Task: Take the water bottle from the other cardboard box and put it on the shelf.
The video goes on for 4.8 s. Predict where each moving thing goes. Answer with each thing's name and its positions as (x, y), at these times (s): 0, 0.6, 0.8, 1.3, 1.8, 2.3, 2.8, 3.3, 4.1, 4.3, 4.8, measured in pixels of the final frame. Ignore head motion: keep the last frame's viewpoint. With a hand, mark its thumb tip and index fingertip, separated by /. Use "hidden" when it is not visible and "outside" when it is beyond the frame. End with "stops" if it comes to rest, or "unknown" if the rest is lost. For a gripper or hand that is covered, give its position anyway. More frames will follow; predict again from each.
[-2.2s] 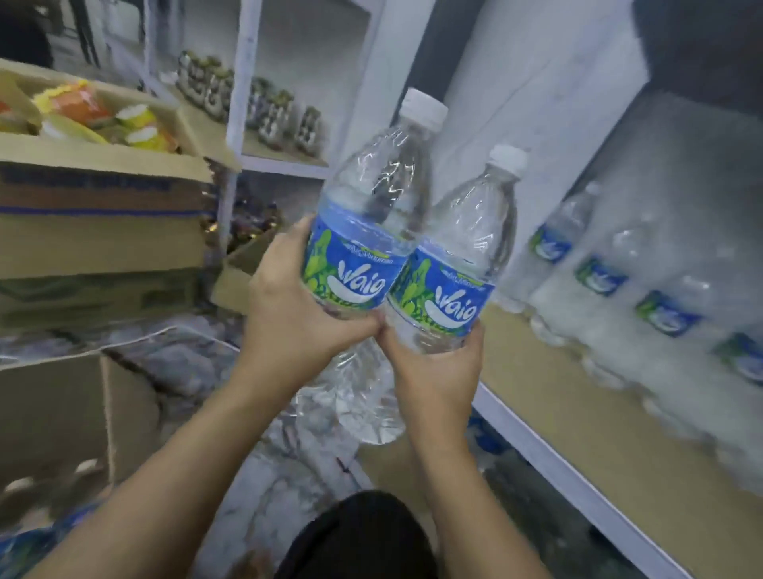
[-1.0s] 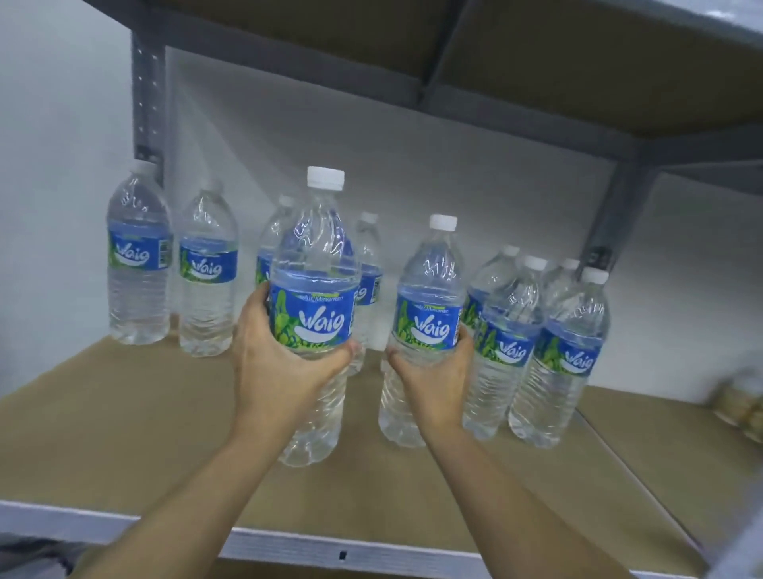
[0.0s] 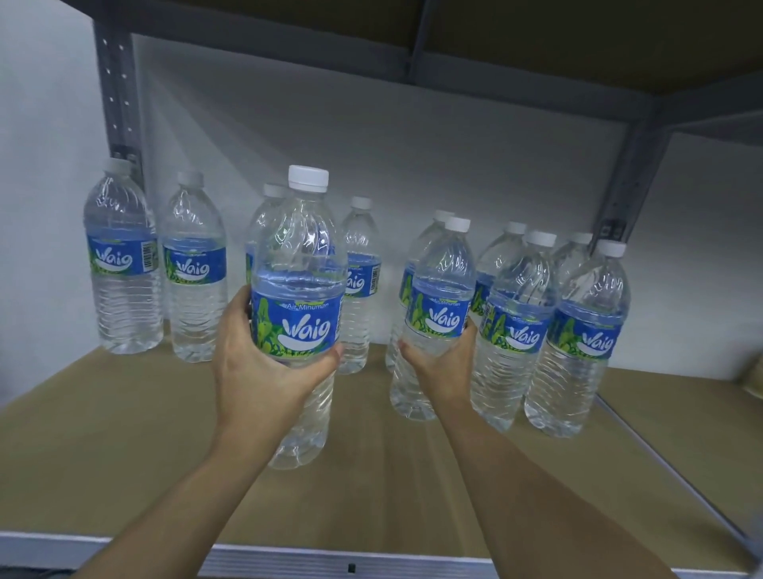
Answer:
clear water bottle with blue label: (297, 320) (326, 330) (333, 330) (356, 306) (355, 312) (354, 307) (355, 306) (356, 307) (357, 309) (357, 309) hidden
left hand: (344, 352)/(269, 285) (372, 361)/(296, 292) (374, 362)/(304, 294) (392, 331)/(339, 281) (389, 336)/(332, 281) (387, 336)/(335, 278) (385, 339)/(341, 279) (381, 340)/(343, 297) (340, 384)/(313, 356) (247, 437)/(246, 407) unknown
right hand: (400, 343)/(453, 313) (396, 340)/(451, 312) (389, 379)/(443, 342) (393, 400)/(444, 368) (394, 399)/(445, 371) (395, 397)/(442, 370) (396, 397)/(438, 369) (395, 395)/(442, 365) (408, 394)/(454, 365) (390, 411)/(401, 383) unknown

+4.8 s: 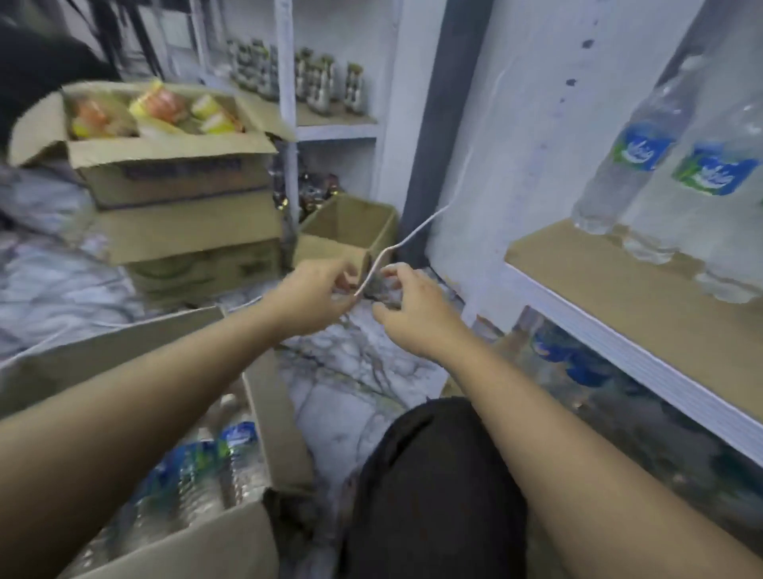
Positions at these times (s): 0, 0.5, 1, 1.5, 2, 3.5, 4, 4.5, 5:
clear water bottle with blue label: hidden (65, 489) (66, 503) (86, 504) (138, 502) (139, 503) (136, 503) (140, 498) (81, 450)
clear water bottle with blue label: (243, 456) (243, 456) (223, 464) (230, 468) (232, 469) (233, 477) (232, 482) (227, 474) (163, 407)
left hand: (351, 297)/(352, 277) (158, 438)/(133, 436) (129, 461)/(74, 455) (128, 495)/(70, 499) (170, 474)/(115, 486) (175, 480)/(115, 489) (175, 475)/(117, 490) (174, 473)/(118, 487) (130, 432)/(82, 438)
right hand: (374, 302)/(379, 273) (172, 412)/(196, 377) (202, 471)/(242, 440) (207, 480)/(247, 464) (204, 484)/(252, 459) (207, 484)/(251, 469) (198, 493)/(252, 468) (195, 492)/(244, 462) (135, 436)/(191, 376)

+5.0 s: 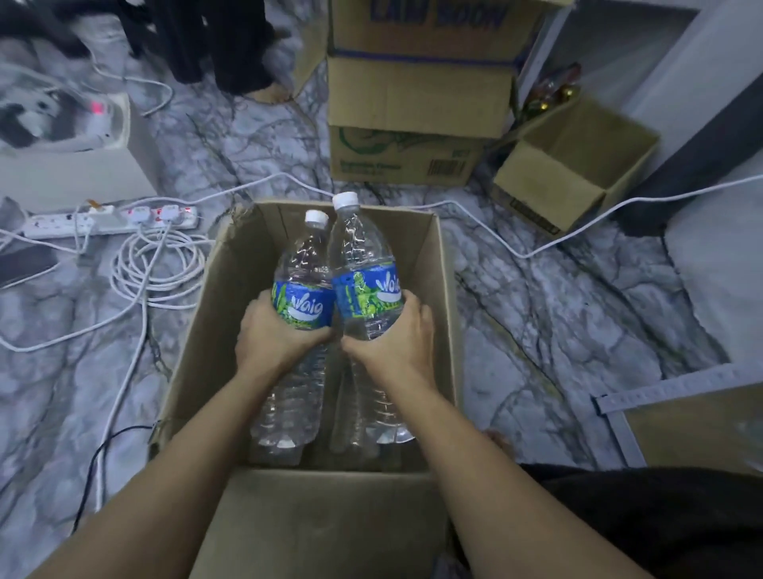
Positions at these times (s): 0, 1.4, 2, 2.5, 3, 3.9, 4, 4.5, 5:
clear water bottle with blue label: (298, 328) hidden hidden hidden hidden hidden hidden outside outside
clear water bottle with blue label: (371, 316) hidden hidden outside outside outside outside outside outside

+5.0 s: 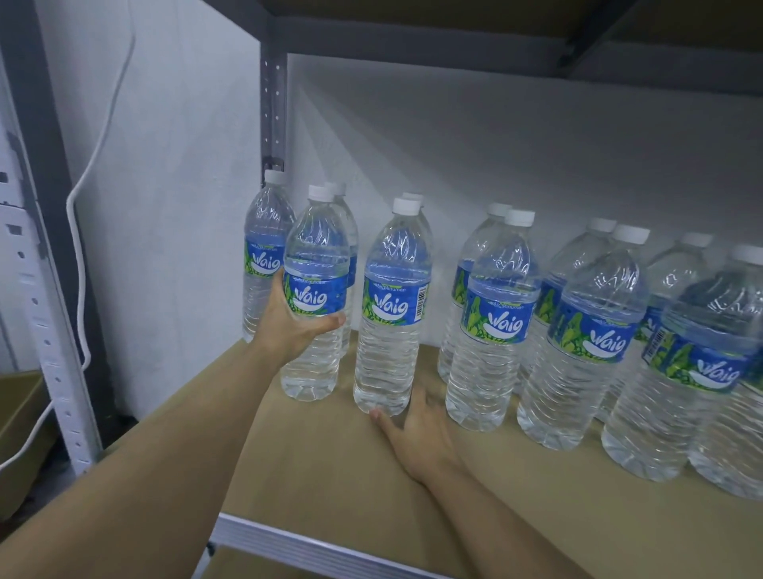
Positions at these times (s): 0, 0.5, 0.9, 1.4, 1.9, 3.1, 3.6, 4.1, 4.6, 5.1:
left hand: (344, 322)/(305, 271) (350, 324)/(308, 288) (345, 324)/(304, 287) (344, 326)/(305, 291) (258, 385)/(252, 365) unknown
right hand: (376, 405)/(404, 379) (378, 403)/(407, 374) (375, 405)/(402, 379) (374, 405)/(406, 375) (408, 382)/(416, 412) unknown

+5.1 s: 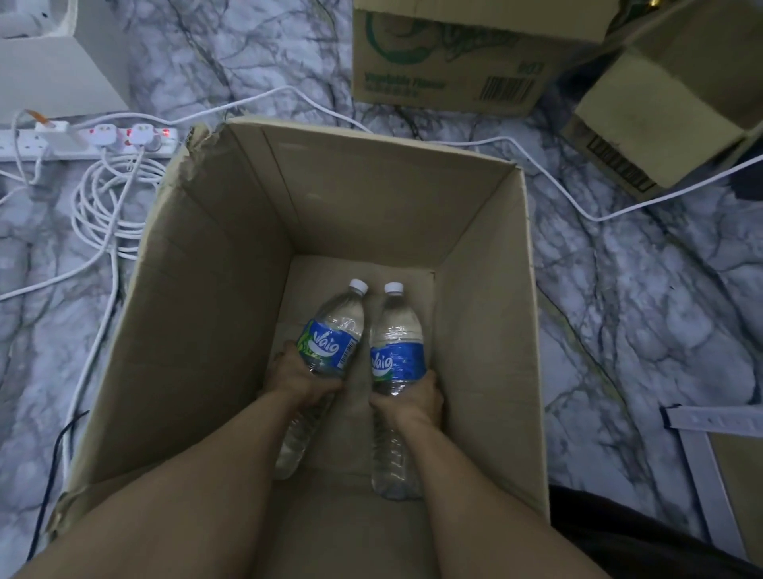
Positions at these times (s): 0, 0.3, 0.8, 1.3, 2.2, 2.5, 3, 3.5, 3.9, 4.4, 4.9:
clear water bottle with blue label: (317, 376) (307, 378) (296, 331) hidden hidden hidden hidden hidden hidden hidden hidden
clear water bottle with blue label: (397, 389) (408, 390) (447, 413) hidden hidden hidden hidden hidden hidden hidden hidden
left hand: (352, 385)/(306, 353) (337, 380)/(310, 358) (350, 344)/(281, 289) unknown
right hand: (366, 397)/(415, 380) (373, 391)/(425, 369) (375, 395)/(437, 344) unknown

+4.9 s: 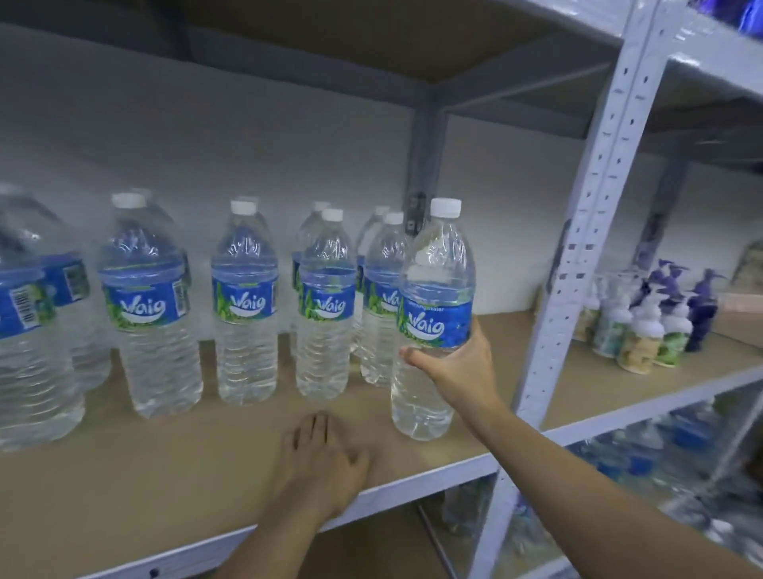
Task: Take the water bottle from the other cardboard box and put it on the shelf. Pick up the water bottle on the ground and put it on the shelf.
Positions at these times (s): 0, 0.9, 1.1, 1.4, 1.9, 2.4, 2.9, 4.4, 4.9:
clear water bottle with blue label: (433, 320) (413, 322) (410, 323) (408, 323) (408, 323) (411, 322) (414, 322) hidden hidden
left hand: (367, 436)/(328, 405) (367, 437)/(330, 405) (366, 438)/(332, 406) (366, 438)/(331, 405) (369, 437)/(331, 405) (369, 436)/(340, 406) (391, 468)/(395, 444) outside outside
right hand: (401, 359)/(436, 321) (371, 396)/(432, 350) (379, 399)/(424, 363) (375, 396)/(414, 362) (375, 397)/(410, 364) (379, 417)/(416, 382) (462, 485)/(450, 459) outside outside

